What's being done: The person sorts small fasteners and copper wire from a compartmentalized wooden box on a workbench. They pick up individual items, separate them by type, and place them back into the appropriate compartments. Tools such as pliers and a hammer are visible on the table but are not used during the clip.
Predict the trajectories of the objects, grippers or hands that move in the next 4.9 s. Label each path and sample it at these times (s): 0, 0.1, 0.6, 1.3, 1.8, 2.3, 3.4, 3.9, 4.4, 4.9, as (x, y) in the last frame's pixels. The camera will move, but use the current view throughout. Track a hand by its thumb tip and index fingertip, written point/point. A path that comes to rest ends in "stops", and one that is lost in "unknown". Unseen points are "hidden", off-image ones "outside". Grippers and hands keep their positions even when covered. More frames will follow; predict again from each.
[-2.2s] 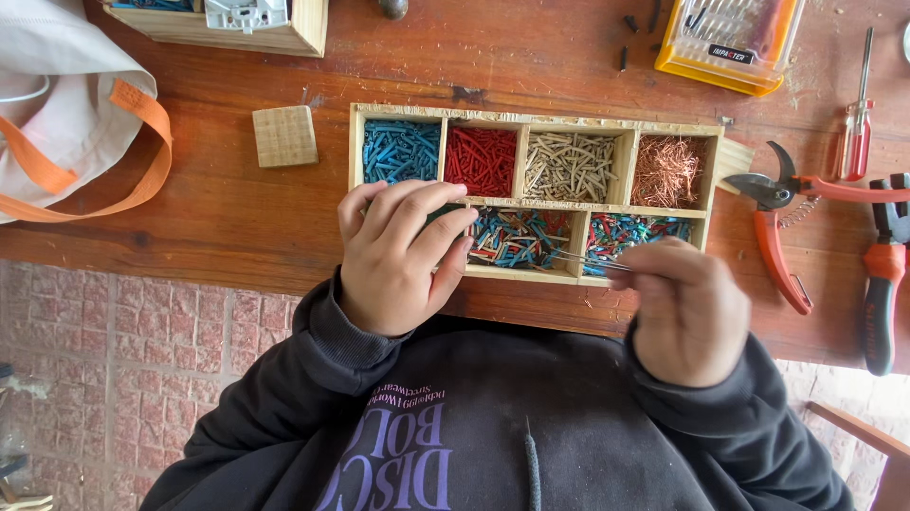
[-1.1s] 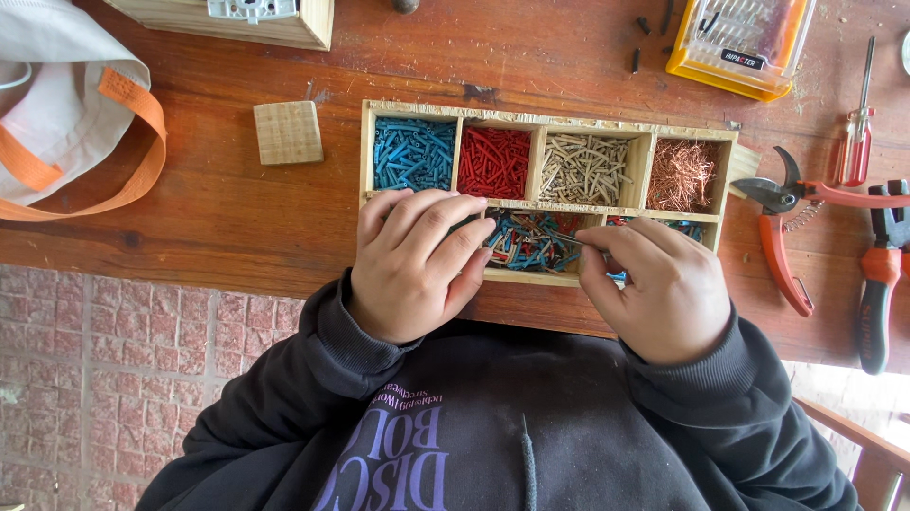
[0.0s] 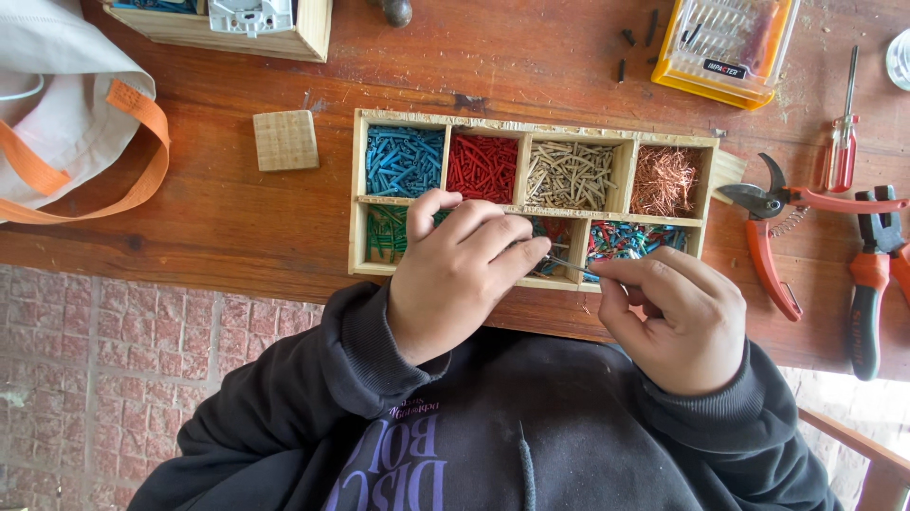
metal tweezers: (577, 268) (580, 272) (609, 291) (599, 284) (616, 244) (613, 251) (567, 239) (574, 250) (570, 285) (636, 283)
short white wire piece: hidden hidden (571, 272) (551, 261) (569, 224) hidden hidden hidden hidden hidden
short red wire piece: hidden hidden hidden hidden hidden hidden hidden hidden (548, 271) (573, 236)
left hand: (534, 243)/(547, 244) (540, 245)/(546, 253) (547, 260)/(558, 272) (536, 257)/(532, 260) (520, 252)/(520, 227) (479, 235)/(485, 225) (484, 242)/(484, 231) (486, 244)/(489, 234) (549, 268)/(549, 261) (562, 228)/(574, 230)
right hand: (613, 273)/(594, 271) (617, 278)/(600, 277) (644, 312)/(638, 288) (624, 291)/(628, 269) (625, 252)/(625, 244) (615, 247)/(608, 239) (581, 242)/(582, 246) (599, 261)/(597, 254) (593, 297)/(600, 287) (655, 291)/(668, 284)

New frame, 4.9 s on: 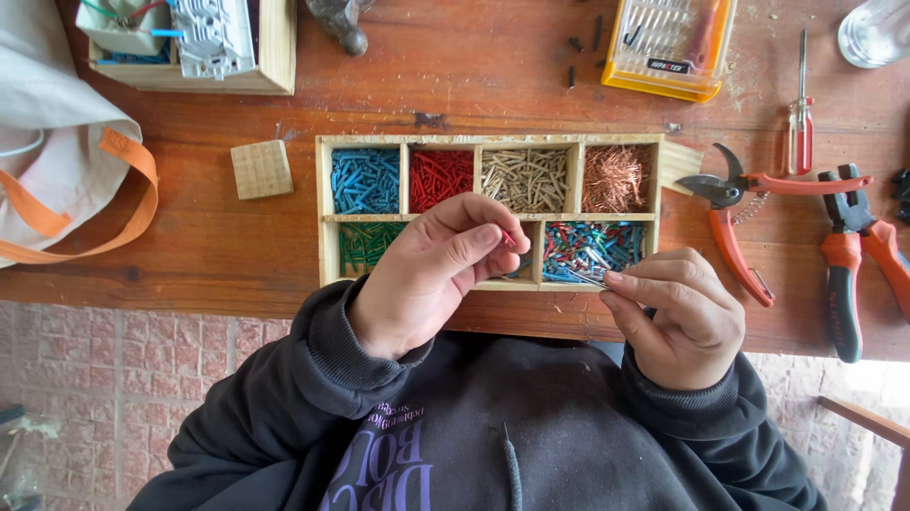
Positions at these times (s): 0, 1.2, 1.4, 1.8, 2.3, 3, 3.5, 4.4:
metal tweezers: (587, 280) (676, 190) (671, 190) (673, 192) (714, 234) (695, 227) (714, 222) (708, 225)
short red wire piece: (509, 240) (668, 182) (667, 184) (668, 183) (664, 187) (663, 209) (660, 215) (657, 216)
left hand: (496, 233)/(511, 233) (661, 176)/(666, 178) (664, 176)/(669, 176) (667, 175)/(661, 177) (657, 185)/(660, 173) (655, 209)/(656, 206) (660, 215)/(659, 211) (659, 222)/(647, 217)
right hand: (605, 286)/(616, 278) (700, 203)/(689, 189) (696, 202)/(685, 187) (693, 205)/(685, 192) (671, 225)/(688, 194) (672, 216)/(668, 203) (672, 225)/(674, 211) (653, 219)/(677, 214)

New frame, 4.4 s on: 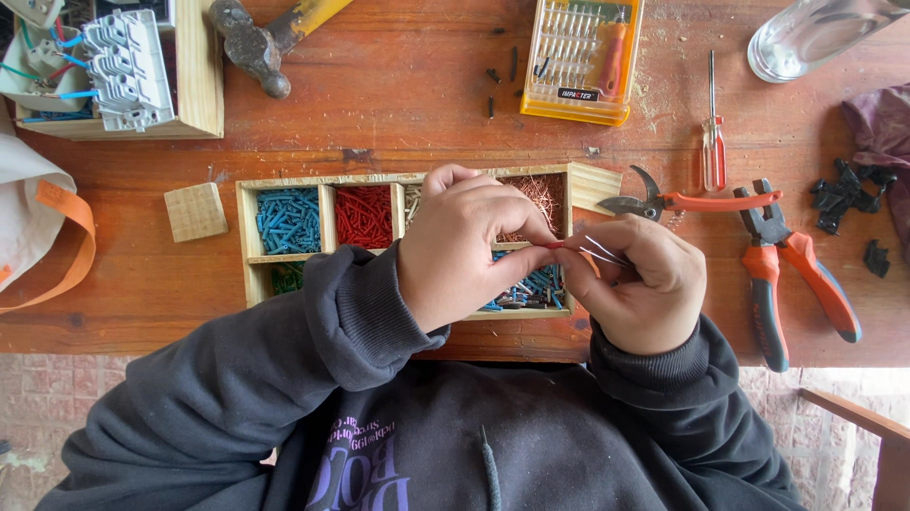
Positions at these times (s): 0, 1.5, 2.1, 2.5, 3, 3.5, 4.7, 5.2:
metal tweezers: (603, 253) (563, 219) hidden hidden hidden hidden hidden hidden
short red wire piece: (556, 246) (558, 217) (566, 218) (569, 214) (572, 209) (581, 216) (573, 227) (573, 222)
left hand: (559, 251)/(546, 247) (551, 218)/(548, 217) (563, 215)/(557, 220) (569, 216)/(565, 215) (570, 208)/(568, 208) (581, 224)/(581, 219) (572, 228)/(564, 233) (571, 228)/(563, 231)
right hand: (554, 248)/(574, 243) (589, 226)/(575, 213) (592, 228)/(575, 216) (594, 224)/(579, 213) (602, 220)/(580, 203) (619, 221)/(593, 201) (612, 235)/(584, 217) (612, 233)/(584, 217)

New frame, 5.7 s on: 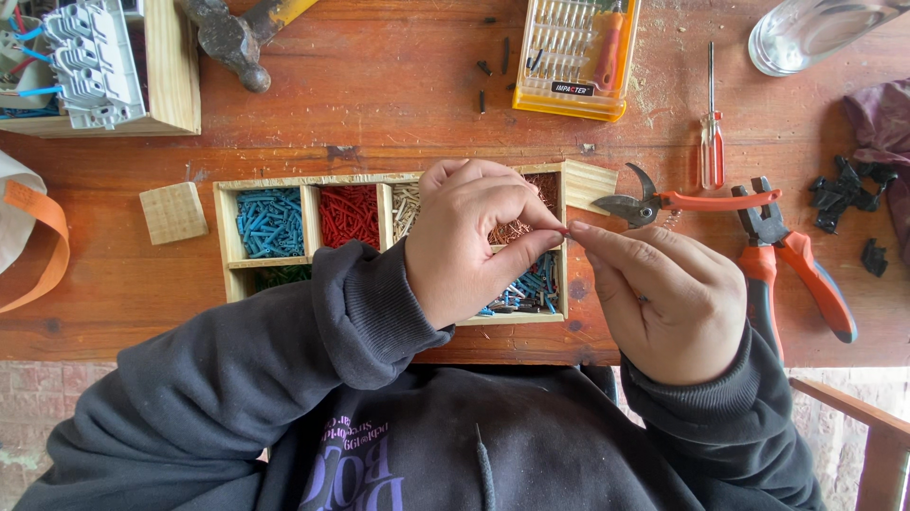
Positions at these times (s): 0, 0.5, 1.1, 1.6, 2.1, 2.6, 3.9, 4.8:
short red wire piece: (564, 231) (561, 231) (561, 220) (565, 228) (564, 228) (562, 224) (556, 218) (545, 186)
left hand: (564, 238)/(554, 236) (564, 228)/(550, 236) (557, 220)/(555, 222) (566, 234)/(556, 234) (565, 234)/(555, 232) (564, 230)/(554, 228) (536, 205)/(552, 212) (543, 193)/(537, 195)
right hand: (597, 242)/(578, 223) (594, 240)/(571, 222) (603, 231)/(576, 208) (599, 235)/(579, 212) (603, 235)/(576, 212) (594, 235)/(572, 212) (597, 231)/(600, 243) (597, 232)/(586, 219)

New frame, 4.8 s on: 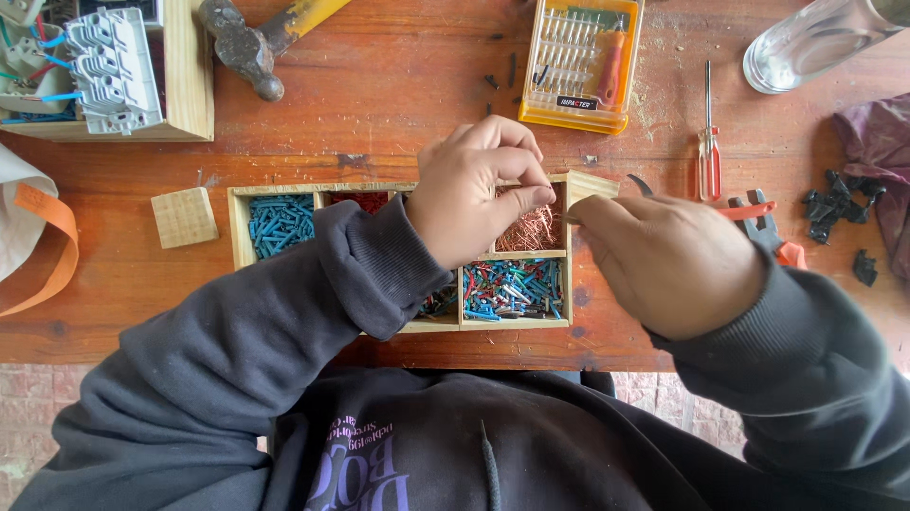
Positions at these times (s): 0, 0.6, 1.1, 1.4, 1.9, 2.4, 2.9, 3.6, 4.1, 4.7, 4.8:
left hand: (550, 199)/(544, 201) (553, 188)/(546, 195) (551, 197)/(545, 202) (546, 198)/(543, 205) (547, 181)/(541, 203) (548, 190)/(539, 202) (547, 193)/(537, 210) (536, 181)/(537, 204) (533, 184)/(535, 194) (542, 195)/(543, 198) (543, 194)/(547, 196)
right hand: (601, 238)/(591, 226) (559, 224)/(547, 208) (564, 220)/(555, 221) (563, 229)/(556, 225) (552, 235)/(555, 235) (557, 237)/(564, 237) (548, 221)/(558, 220) (553, 229)/(564, 236) (553, 231)/(564, 231) (549, 215)/(557, 212) (548, 213)/(558, 214)

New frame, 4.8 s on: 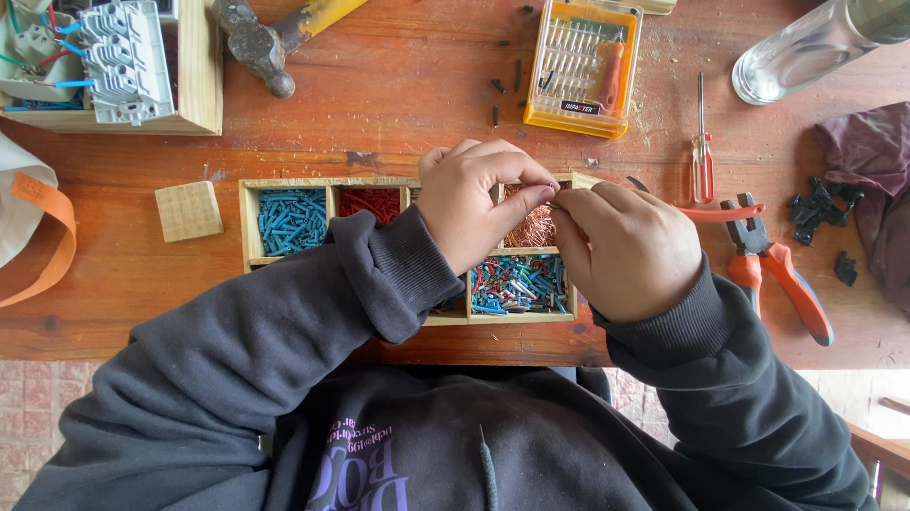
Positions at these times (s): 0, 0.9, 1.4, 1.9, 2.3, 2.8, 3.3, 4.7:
left hand: (551, 191)/(555, 194) (542, 197)/(551, 191) (538, 189)/(547, 185) (540, 199)/(547, 195) (542, 193)/(546, 191) (540, 190)/(544, 194) (535, 194)/(537, 199) (532, 190)/(533, 195)
right hand: (555, 211)/(563, 212) (563, 216)/(562, 215) (560, 220)/(567, 221) (555, 218)/(562, 217) (554, 218)/(565, 221) (564, 229)/(565, 224) (550, 221)/(561, 220) (547, 218)/(555, 213)

